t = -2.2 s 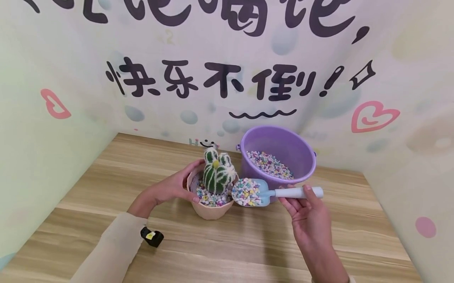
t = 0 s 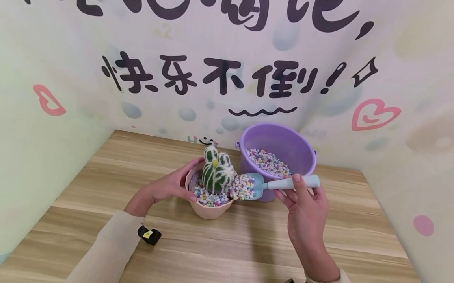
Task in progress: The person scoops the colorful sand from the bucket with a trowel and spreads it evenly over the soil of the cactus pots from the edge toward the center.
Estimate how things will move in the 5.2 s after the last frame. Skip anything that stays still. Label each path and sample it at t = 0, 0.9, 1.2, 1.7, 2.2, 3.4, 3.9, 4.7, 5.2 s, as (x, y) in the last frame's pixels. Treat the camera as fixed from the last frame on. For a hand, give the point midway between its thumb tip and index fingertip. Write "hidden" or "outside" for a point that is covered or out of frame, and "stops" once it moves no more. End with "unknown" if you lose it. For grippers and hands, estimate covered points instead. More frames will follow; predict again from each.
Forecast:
light blue plastic trowel: (267, 186) (267, 183) (267, 183) (267, 185) (265, 182) (261, 174) (258, 174) (267, 167) (280, 157)
right hand: (295, 175) (294, 172) (294, 172) (294, 174) (290, 172) (279, 167) (273, 169) (288, 159) (310, 147)

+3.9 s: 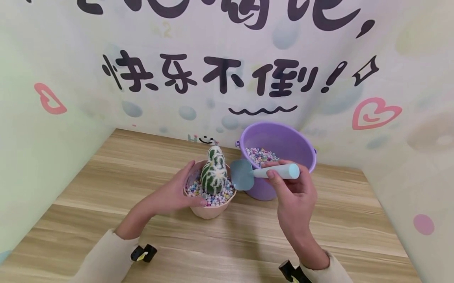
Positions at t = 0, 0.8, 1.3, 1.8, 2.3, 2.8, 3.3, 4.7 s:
light blue plastic trowel: (258, 173) (267, 166) (279, 156) (299, 139) (298, 131) (291, 131) (284, 131) (276, 141)
right hand: (272, 168) (287, 158) (310, 146) (330, 126) (322, 115) (304, 113) (293, 115) (278, 127)

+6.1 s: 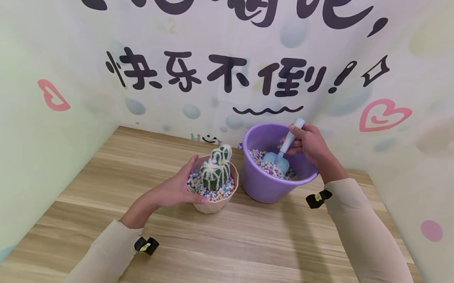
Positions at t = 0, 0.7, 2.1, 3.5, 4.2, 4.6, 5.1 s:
light blue plastic trowel: (282, 151) (284, 147) (297, 152) (294, 182) (281, 193) (275, 193) (268, 192)
right hand: (287, 128) (294, 125) (323, 135) (326, 172) (312, 180) (304, 180) (296, 180)

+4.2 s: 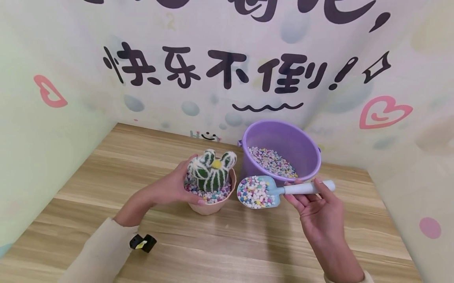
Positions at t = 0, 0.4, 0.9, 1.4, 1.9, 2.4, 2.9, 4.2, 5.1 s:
light blue plastic trowel: (281, 190) (274, 191) (268, 189) (266, 186) (266, 183) (267, 180) (266, 179) (262, 167) (255, 165)
right hand: (312, 178) (304, 178) (296, 178) (293, 175) (292, 171) (292, 167) (292, 166) (282, 157) (269, 161)

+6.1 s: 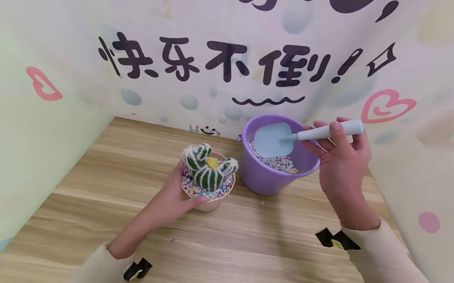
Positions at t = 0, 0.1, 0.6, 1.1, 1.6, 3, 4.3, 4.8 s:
light blue plastic trowel: (299, 136) (302, 133) (306, 129) (305, 129) (293, 127) (277, 131) (277, 138) (280, 143)
pink pot with cactus: (209, 180) (209, 180) (210, 180) (211, 177) (210, 175) (210, 172) stops
left hand: (196, 175) (197, 176) (200, 174) (204, 171) (202, 168) (198, 173) (201, 167) (202, 167)
right hand: (333, 121) (336, 118) (332, 111) (321, 108) (305, 107) (284, 118) (286, 119) (290, 121)

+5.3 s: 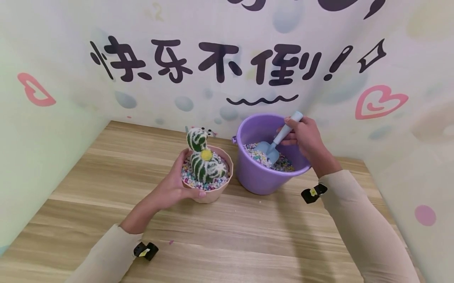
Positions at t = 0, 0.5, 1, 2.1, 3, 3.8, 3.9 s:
light blue plastic trowel: (275, 144) (275, 144) (275, 144) (281, 135) (277, 131) (262, 136) (262, 136)
right hand: (284, 120) (284, 120) (284, 120) (300, 115) (301, 115) (285, 116) (285, 116)

